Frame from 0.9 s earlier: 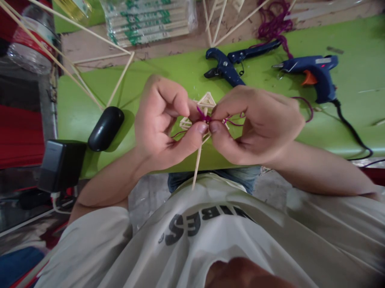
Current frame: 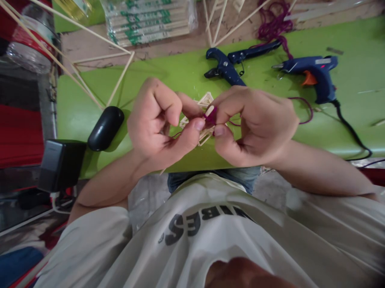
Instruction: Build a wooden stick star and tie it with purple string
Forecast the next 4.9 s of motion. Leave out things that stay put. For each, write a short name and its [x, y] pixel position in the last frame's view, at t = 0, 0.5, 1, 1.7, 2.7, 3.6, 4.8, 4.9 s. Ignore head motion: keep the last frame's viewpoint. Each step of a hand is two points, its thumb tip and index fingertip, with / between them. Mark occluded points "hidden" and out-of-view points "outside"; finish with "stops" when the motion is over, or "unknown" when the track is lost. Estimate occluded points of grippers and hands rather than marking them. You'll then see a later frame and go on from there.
single wooden stick: [187, 138] [187, 139] [187, 140] [186, 137] [197, 132] [209, 108] stops
left hand: [208, 124]/[177, 126] [215, 130]/[177, 125] [215, 128]/[174, 125] [211, 118]/[169, 125] [212, 117]/[176, 121] [208, 121]/[179, 119] [214, 123]/[184, 123] [216, 122]/[186, 123]
right hand: [222, 125]/[220, 134] [182, 131]/[181, 121] [222, 130]/[222, 135] [219, 129]/[220, 130] [209, 121]/[210, 118] [203, 125]/[212, 122] [205, 130]/[211, 123] [205, 127]/[209, 122]

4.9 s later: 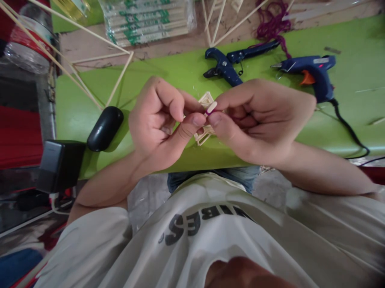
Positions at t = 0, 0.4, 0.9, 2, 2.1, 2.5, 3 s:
purple string: [207, 114] [207, 112] [208, 111] [207, 111] [207, 111] [209, 112] [209, 107]
left hand: [215, 121]/[186, 122] [207, 116]/[184, 119] unknown
right hand: [205, 127]/[208, 121] [205, 121]/[208, 112] [207, 115]/[210, 119] [200, 116]/[211, 115] [199, 116]/[211, 114] [200, 114]/[209, 112] [203, 123]/[214, 110]

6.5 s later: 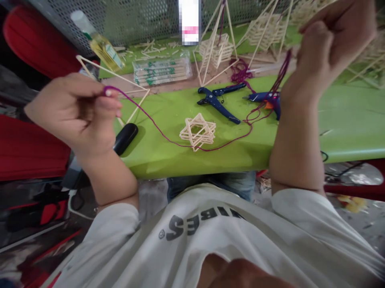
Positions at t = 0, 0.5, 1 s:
single wooden stick: [108, 93] [86, 73] [73, 61]
purple string: [177, 144] [163, 122] [168, 123]

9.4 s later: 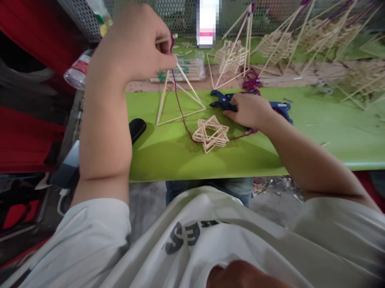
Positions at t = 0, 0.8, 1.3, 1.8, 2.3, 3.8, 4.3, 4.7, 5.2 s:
single wooden stick: [162, 40] [164, 40] [163, 40] [164, 39] [154, 41] [157, 50] stops
purple string: [185, 124] [185, 126] [185, 128] [182, 119] [181, 133] [185, 139] stops
wooden stick pyramid frame: [177, 96] [177, 97] [177, 98] [176, 98] [172, 104] stops
blue cutting pliers: [226, 102] [249, 86] [269, 73] [201, 132] [219, 164] [263, 110] [263, 110] [261, 132] [239, 118]
left hand: [170, 61]/[156, 61] [168, 62]/[163, 65] [168, 62]/[153, 61] [169, 63]/[152, 60] [168, 61]/[154, 62] [175, 66]/[154, 69] [174, 67]/[153, 69] unknown

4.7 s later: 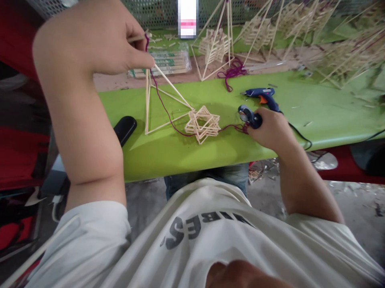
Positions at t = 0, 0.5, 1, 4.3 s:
single wooden stick: [135, 37] [135, 37] [136, 38] [158, 50]
wooden stick pyramid frame: [162, 99] [162, 98] [162, 99] [166, 110]
blue cutting pliers: [251, 118] [227, 104] [215, 96] [222, 65]
wooden stick star: [203, 124] [203, 124] [200, 122] [191, 90]
right hand: [248, 128]/[254, 121] [216, 116]/[224, 113] [211, 112]/[214, 106] [204, 92]/[217, 79]

